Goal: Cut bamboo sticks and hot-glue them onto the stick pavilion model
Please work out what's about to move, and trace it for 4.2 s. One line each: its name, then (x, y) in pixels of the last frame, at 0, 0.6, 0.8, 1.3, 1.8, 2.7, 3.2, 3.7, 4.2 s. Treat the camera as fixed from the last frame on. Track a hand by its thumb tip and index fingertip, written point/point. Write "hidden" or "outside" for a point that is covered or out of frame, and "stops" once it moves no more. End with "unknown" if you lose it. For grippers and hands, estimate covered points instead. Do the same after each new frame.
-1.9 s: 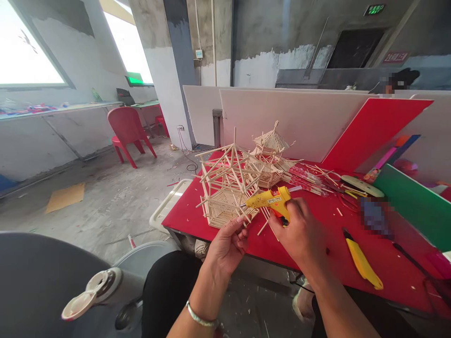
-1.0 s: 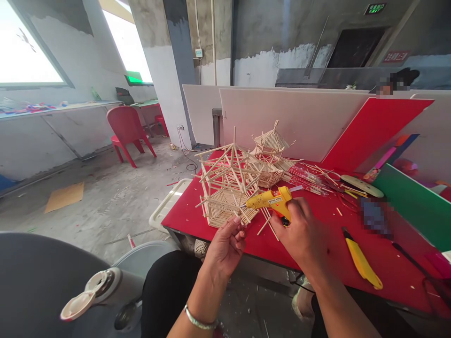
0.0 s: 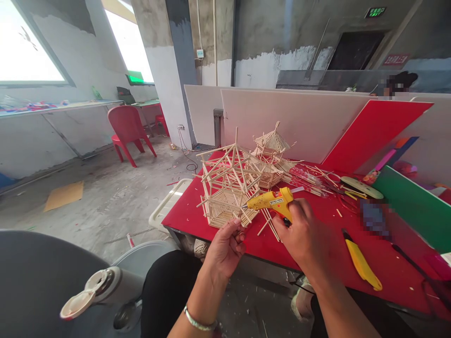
yellow hot glue gun: (275, 201) (277, 203) (279, 205) (284, 210) (286, 211) (331, 221) (328, 224) stops
short bamboo stick: (242, 215) (242, 215) (243, 216) (245, 218) (245, 219) (240, 220) (250, 225) (247, 215) (245, 213)
left hand: (241, 221)/(237, 224) (241, 222)/(236, 225) (241, 222)/(236, 226) (243, 223)/(238, 226) (243, 223)/(237, 226) (242, 226)/(236, 231) (253, 229)/(244, 237) (233, 216)/(241, 222) (244, 215)/(249, 214)
right hand: (281, 212)/(284, 208) (284, 214)/(288, 210) (286, 217)/(290, 213) (292, 222)/(295, 220) (291, 224)/(296, 220) (325, 221)/(332, 228) (261, 243)/(258, 234) (258, 224)/(255, 223) (252, 221)/(251, 220)

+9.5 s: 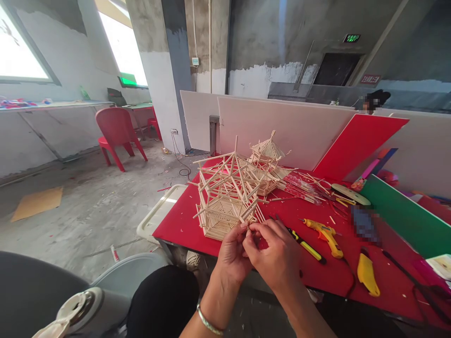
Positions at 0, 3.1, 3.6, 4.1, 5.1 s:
left hand: (248, 225)/(248, 227) outside/(258, 301) unknown
right hand: (253, 234)/(250, 231) (258, 267)/(259, 240) (275, 291)/(273, 257) (268, 298)/(262, 263) (250, 244)/(254, 226)

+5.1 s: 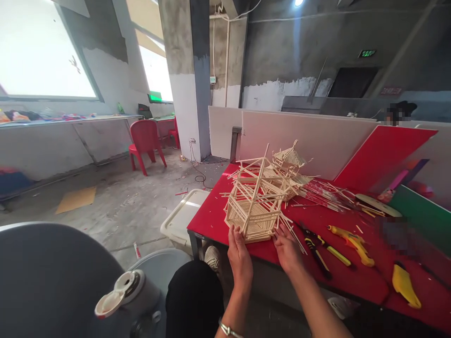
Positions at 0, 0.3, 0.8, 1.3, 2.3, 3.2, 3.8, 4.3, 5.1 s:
yellow hot glue gun: (354, 240) (354, 240) (354, 240) (354, 240) (354, 240) (354, 240) (366, 235) (365, 232) (374, 236)
small bunch of bamboo sticks: (293, 234) (293, 234) (293, 234) (293, 234) (293, 234) (293, 234) (288, 213) (298, 210) (299, 212)
left hand: (235, 233)/(233, 225) (247, 241)/(248, 233) (239, 233)/(235, 230) (233, 225)/(221, 211) (240, 232)/(233, 220) (260, 254)/(257, 244) (304, 232)/(297, 221) (307, 229)/(308, 220) (305, 233)/(309, 224)
right hand: (277, 241)/(280, 225) (281, 240)/(281, 222) (282, 243)/(285, 223) (282, 240)/(288, 221) (280, 239)/(288, 220) (318, 250)/(325, 236) (377, 248)/(376, 237) (378, 243)/(373, 232) (331, 248)/(330, 232)

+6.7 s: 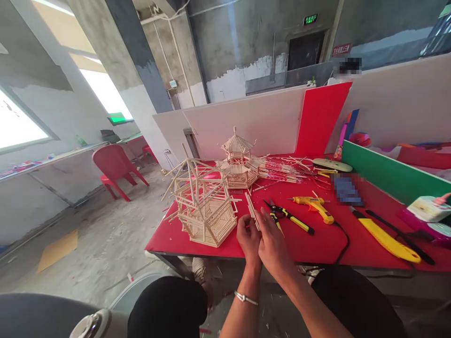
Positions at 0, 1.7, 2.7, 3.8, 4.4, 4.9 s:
small bunch of bamboo sticks: (252, 209) (250, 211) (241, 209) (231, 210) stops
long bamboo stick: hidden hidden hidden (252, 210) (254, 218) (246, 237)
left hand: (252, 219)/(254, 219) (251, 233)/(252, 231) (218, 238)/(222, 255) (228, 230)/(232, 246) (237, 231)/(241, 236) (225, 224)/(228, 242)
right hand: (265, 233)/(255, 211) (270, 245)/(261, 227) (257, 225)/(251, 216) (259, 227)/(260, 232) (266, 247)/(268, 248) (267, 269)/(265, 270)

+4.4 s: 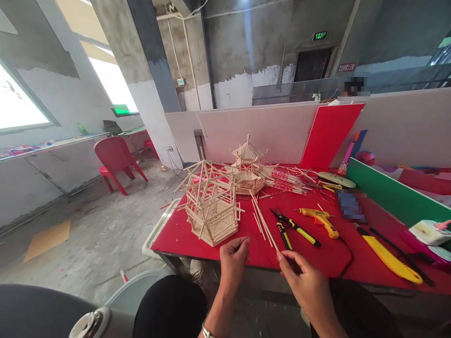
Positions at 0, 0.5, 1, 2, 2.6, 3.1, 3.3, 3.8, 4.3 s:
long bamboo stick: (266, 226) (259, 246) (258, 245) (258, 242) (261, 238) (285, 244) (289, 246) (291, 241) (269, 244)
left hand: (250, 238)/(252, 243) (239, 231)/(241, 249) (255, 242)/(250, 245) (251, 233)/(254, 237) (252, 229)/(255, 232) (250, 225)/(247, 225) (254, 225)/(251, 225) (249, 246)/(244, 229) (229, 222)/(230, 221)
right hand: (280, 257)/(279, 258) (281, 279)/(278, 279) (278, 277)/(277, 275) (274, 260)/(268, 254) (273, 256)/(269, 247) (287, 256)/(279, 238) (271, 243)/(267, 231) (280, 237)/(269, 232) (256, 235)/(248, 226)

